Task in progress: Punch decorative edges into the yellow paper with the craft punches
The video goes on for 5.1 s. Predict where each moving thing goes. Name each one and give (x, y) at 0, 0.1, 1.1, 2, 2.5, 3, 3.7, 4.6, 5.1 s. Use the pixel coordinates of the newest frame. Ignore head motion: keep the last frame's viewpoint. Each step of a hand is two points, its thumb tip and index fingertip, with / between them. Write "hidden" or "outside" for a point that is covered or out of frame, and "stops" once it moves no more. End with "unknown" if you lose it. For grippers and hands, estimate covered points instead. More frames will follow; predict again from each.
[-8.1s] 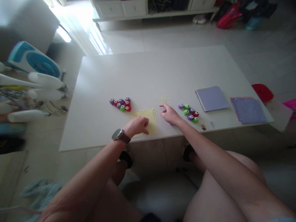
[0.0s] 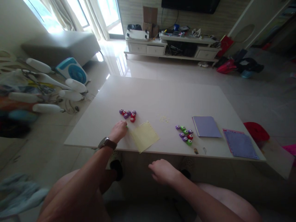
yellow paper sheet: (144, 136) (144, 136) (144, 136) (144, 140) (144, 141) (143, 141) (145, 143) (150, 148) (151, 149)
green craft punch: (126, 126) (128, 126) (166, 137) (162, 142) (161, 143) (161, 142) (161, 142) (162, 140) (161, 138)
left hand: (126, 128)/(127, 127) (130, 127)/(129, 126) (152, 151)/(154, 141) (150, 149)/(152, 148) (151, 148)/(153, 148) (150, 147)/(153, 147) (155, 148)/(155, 147) (155, 153)/(157, 141) (155, 153)/(157, 141)
right hand: (153, 176)/(152, 173) (152, 169)/(152, 168) (167, 139)/(165, 137) (163, 144)/(163, 144) (162, 145)/(163, 144) (162, 145)/(163, 144) (162, 144)/(162, 143) (164, 142)/(161, 140) (163, 140)/(160, 138)

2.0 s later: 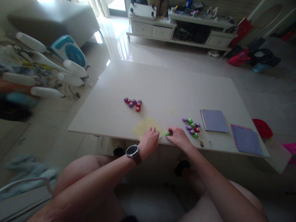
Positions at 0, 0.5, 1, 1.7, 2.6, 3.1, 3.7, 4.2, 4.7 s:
yellow paper sheet: (149, 130) (149, 132) (148, 131) (150, 133) (154, 139) stops
left hand: (155, 140)/(158, 139) (157, 139)/(158, 139) (155, 138)/(158, 138) (160, 139)/(160, 138) (160, 144)/(162, 132) stops
right hand: (168, 136)/(168, 135) (167, 136)/(168, 136) (167, 136)/(168, 136) (167, 136)/(168, 135) (169, 133)/(167, 132) (169, 132)/(166, 130) (167, 128)/(170, 129) stops

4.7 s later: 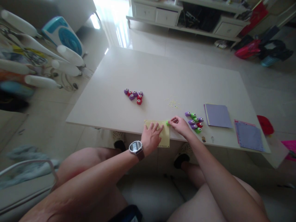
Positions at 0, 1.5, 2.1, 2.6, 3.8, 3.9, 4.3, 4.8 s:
green craft punch: (168, 123) (168, 123) (168, 124) (170, 124) (175, 124) (175, 124) hidden hidden
left hand: (161, 137)/(164, 125) (169, 122)/(168, 121) (166, 129)/(160, 127) (161, 132)/(156, 129) stops
right hand: (168, 122)/(171, 122) (167, 122)/(171, 121) (167, 122)/(170, 121) (170, 122)/(173, 122) (176, 126)/(172, 122) (175, 127)/(171, 123) (177, 123)/(174, 117) (176, 123)/(173, 115)

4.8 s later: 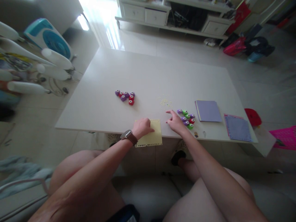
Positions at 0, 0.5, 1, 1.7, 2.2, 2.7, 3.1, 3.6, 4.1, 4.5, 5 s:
yellow paper sheet: (149, 132) (148, 130) (147, 128) (147, 128) (147, 128) (147, 128) (143, 131) (143, 133) (145, 134) stops
green craft punch: hidden hidden (175, 120) (181, 120) (184, 120) stops
red craft punch: (131, 102) (131, 102) (132, 102) (137, 108) (149, 108) (166, 117) (168, 122) (166, 123) (162, 124) stops
left hand: (154, 131)/(149, 129) (152, 128)/(148, 127) (138, 110)/(135, 104) (137, 111)/(140, 108) (150, 110)/(152, 108) (157, 121)/(161, 114) (146, 124)/(146, 116) (146, 126)/(146, 121) (147, 125)/(149, 121) (149, 126)/(151, 120) (148, 123)/(151, 122)
right hand: (169, 121)/(165, 113) (173, 118)/(175, 116) (170, 119)/(171, 118) (170, 122)/(170, 121) (163, 117)/(163, 116) (160, 119)/(160, 117) (165, 124)/(163, 122) (163, 125)/(162, 124) stops

